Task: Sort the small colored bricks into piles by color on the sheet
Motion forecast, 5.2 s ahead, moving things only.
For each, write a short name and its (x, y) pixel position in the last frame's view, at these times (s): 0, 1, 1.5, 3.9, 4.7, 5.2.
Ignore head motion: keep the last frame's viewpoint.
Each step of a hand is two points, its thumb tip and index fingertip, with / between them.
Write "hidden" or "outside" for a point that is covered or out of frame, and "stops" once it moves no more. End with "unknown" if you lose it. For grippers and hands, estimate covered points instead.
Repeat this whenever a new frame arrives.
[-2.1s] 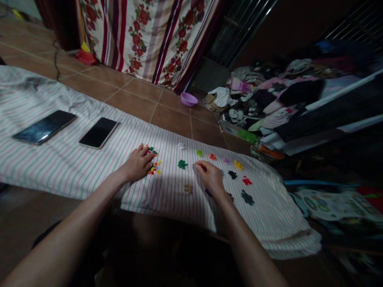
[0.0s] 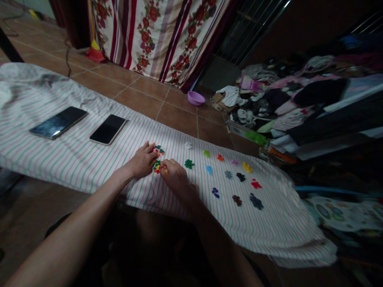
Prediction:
small red brick: (161, 167) (181, 162) (205, 166) (254, 185) hidden hidden
left hand: (155, 163)/(160, 161) (155, 160)/(161, 159) (155, 159)/(160, 158) (157, 156)/(159, 155) (154, 157)/(159, 157) (149, 163)/(156, 162)
right hand: (164, 168)/(161, 171) (183, 164)/(179, 165) (209, 170)/(204, 167) (260, 186)/(257, 186) (239, 178)/(236, 178) (214, 173)/(210, 173)

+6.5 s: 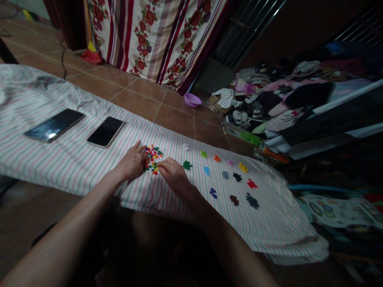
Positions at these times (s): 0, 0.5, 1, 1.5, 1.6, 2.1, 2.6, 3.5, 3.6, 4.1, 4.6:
small lime green brick: hidden hidden hidden (155, 165) (156, 164) (160, 167) (173, 165) (210, 156) (210, 155) (209, 155) hidden
left hand: (142, 162)/(147, 166) (143, 166)/(151, 166) (143, 165)/(152, 165) (144, 164)/(150, 167) (144, 163)/(150, 167) (148, 163)/(153, 164) stops
right hand: (160, 167)/(156, 168) (158, 167)/(155, 166) (153, 166)/(152, 167) (156, 166)/(156, 167) (158, 166)/(158, 167) (162, 170)/(163, 171) (176, 170)/(173, 167) (211, 157)/(208, 156) (211, 157)/(208, 155) (210, 156)/(206, 153) (205, 158)/(201, 157)

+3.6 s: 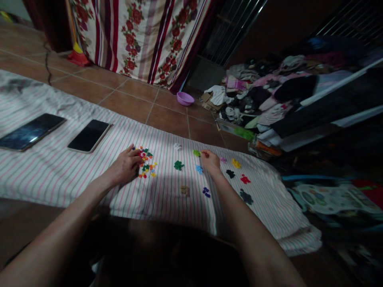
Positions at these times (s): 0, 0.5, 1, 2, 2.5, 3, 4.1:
small yellow brick: (154, 175) (154, 175) (154, 175) (153, 174) (158, 173) (172, 170) (213, 174)
right hand: (203, 155)/(200, 153) (202, 154)/(198, 152) (197, 156)/(193, 155) (154, 176)/(155, 175) (161, 176)/(157, 176) (175, 173)/(171, 172) (215, 177)/(210, 175)

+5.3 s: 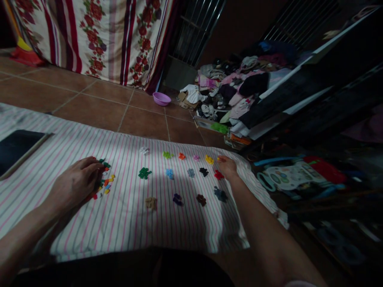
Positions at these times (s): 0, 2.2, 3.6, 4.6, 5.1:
small gray brick: hidden hidden hidden (104, 186) (117, 181)
left hand: (101, 172)/(105, 170) (100, 170)/(105, 168) (91, 181)/(103, 179) (74, 174)/(89, 169) (74, 175)/(86, 173)

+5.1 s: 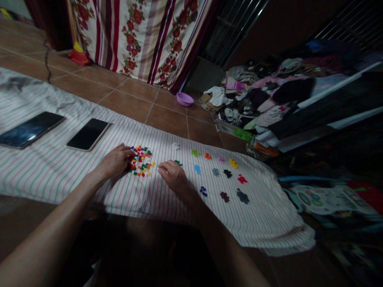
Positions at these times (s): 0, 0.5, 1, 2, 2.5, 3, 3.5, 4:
small gray brick: (159, 167) (191, 164) (204, 169) (204, 168) hidden hidden hidden hidden
small yellow brick: (153, 164) (153, 164) (153, 164) (153, 164) (153, 164) (153, 164) (155, 161) (163, 161)
right hand: (160, 169)/(158, 170) (194, 167)/(190, 165) (205, 170)/(204, 167) (206, 170)/(203, 168) (170, 162)/(166, 162) (156, 161)/(149, 160) (156, 162)/(154, 163) (164, 164)/(161, 163)

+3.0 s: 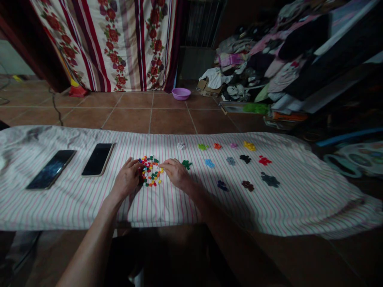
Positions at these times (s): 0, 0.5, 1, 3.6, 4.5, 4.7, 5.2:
small yellow brick: (162, 170) (163, 168) (170, 166) (258, 147) hidden hidden hidden
right hand: (164, 168)/(157, 168) (164, 169)/(162, 170) (172, 169)/(169, 169) (261, 148)/(256, 146) (208, 153)/(204, 152) (186, 163)/(182, 163) (162, 173)/(159, 172)

